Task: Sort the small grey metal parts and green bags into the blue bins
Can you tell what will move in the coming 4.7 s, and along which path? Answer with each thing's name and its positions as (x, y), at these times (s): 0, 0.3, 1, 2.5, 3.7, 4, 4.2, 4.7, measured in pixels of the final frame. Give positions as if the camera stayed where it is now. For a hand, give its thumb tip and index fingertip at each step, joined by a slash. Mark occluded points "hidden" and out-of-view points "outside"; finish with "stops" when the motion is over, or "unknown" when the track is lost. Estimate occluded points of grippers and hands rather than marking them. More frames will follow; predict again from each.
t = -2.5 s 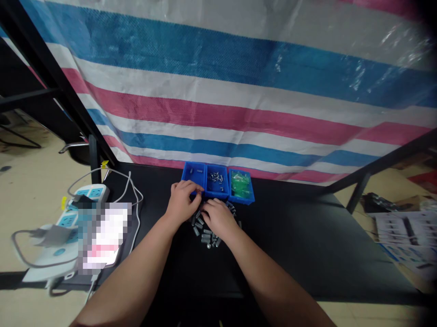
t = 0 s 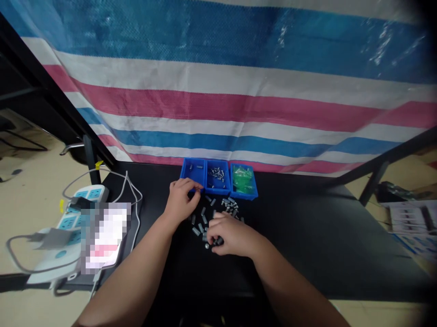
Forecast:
right hand: (213, 251)/(213, 247) (206, 249)/(207, 250) (225, 208)/(221, 207) (220, 237)/(219, 234) (216, 228)/(214, 223) (215, 219)/(214, 221) (220, 196)/(219, 184) (219, 227)/(220, 225)

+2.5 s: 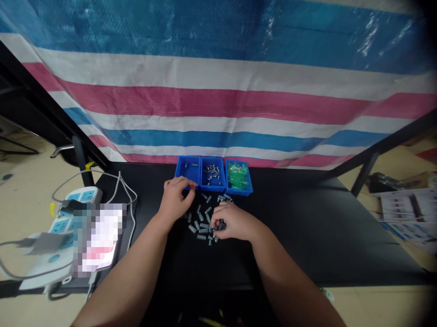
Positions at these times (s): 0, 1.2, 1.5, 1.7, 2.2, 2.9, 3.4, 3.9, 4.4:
small silver screw: (210, 242) (210, 242) (210, 242) (210, 242) (210, 242) (210, 242) (208, 230) hidden hidden
right hand: (216, 234)/(215, 231) (212, 224)/(210, 220) (211, 216)/(210, 218) (216, 193)/(214, 181) (215, 223)/(216, 222) (211, 239)/(214, 227) (210, 230)/(214, 229) (214, 204)/(212, 207) (211, 220)/(211, 221)

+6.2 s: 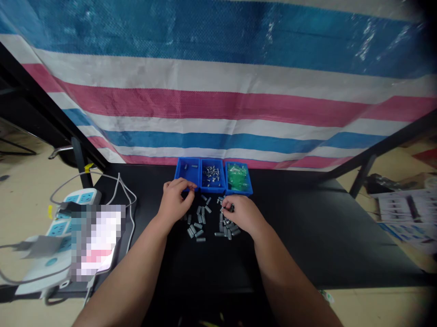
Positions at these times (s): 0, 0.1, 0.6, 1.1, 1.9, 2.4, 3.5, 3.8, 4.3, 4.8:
right hand: (227, 210)/(224, 209) (227, 212)/(224, 212) (222, 204)/(218, 202) (229, 213)/(223, 211) (228, 207)/(225, 208) (224, 213)/(220, 211) (224, 195)/(222, 186) (226, 206)/(224, 204) (223, 200)/(219, 194) (226, 210)/(223, 208)

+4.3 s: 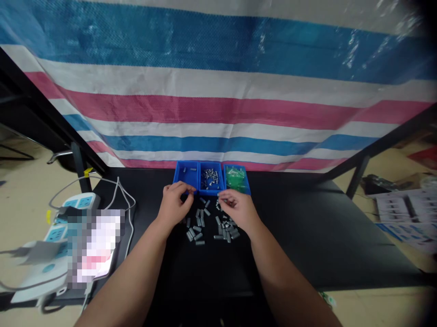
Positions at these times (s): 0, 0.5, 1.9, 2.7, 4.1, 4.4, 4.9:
right hand: (221, 202)/(217, 196) (224, 212)/(221, 210) (224, 195)/(220, 191) (221, 188)/(219, 178) (224, 204)/(222, 206) (227, 228)/(225, 226) (225, 217)/(220, 216)

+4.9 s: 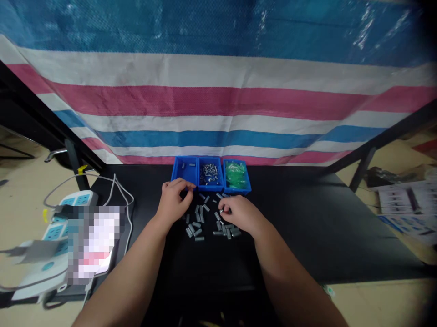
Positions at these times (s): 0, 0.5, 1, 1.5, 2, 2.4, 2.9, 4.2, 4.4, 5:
right hand: (224, 213)/(220, 212) (221, 191)/(219, 185) (218, 201)/(215, 196) (220, 190)/(223, 177) (224, 223)/(224, 221) (225, 216)/(223, 217) (227, 192)/(225, 192) (227, 189)/(225, 188) (235, 198)/(232, 198) (229, 201)/(228, 198)

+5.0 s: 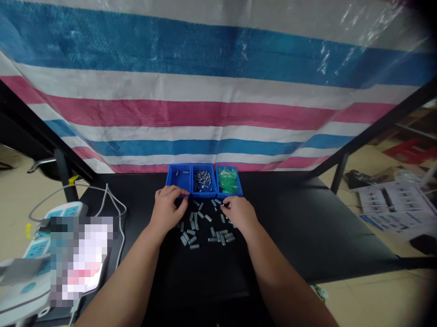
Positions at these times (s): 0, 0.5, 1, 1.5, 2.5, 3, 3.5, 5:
blue bin holding green bags: (228, 181) (228, 181) (229, 181) (240, 183) (238, 187) (240, 182) (229, 179) (229, 180)
left hand: (185, 198)/(188, 196) (184, 197)/(187, 195) (184, 198)/(187, 193) (184, 198)/(187, 194) (184, 199)/(188, 197) (184, 198)/(187, 194) (183, 198)/(182, 182) (175, 219)/(176, 213)
right hand: (223, 207)/(222, 204) (214, 188)/(215, 186) (232, 196)/(231, 193) (239, 184)/(236, 181) (218, 172)/(219, 171) (239, 178)/(240, 174) (235, 191)/(235, 188) (220, 191)/(222, 176)

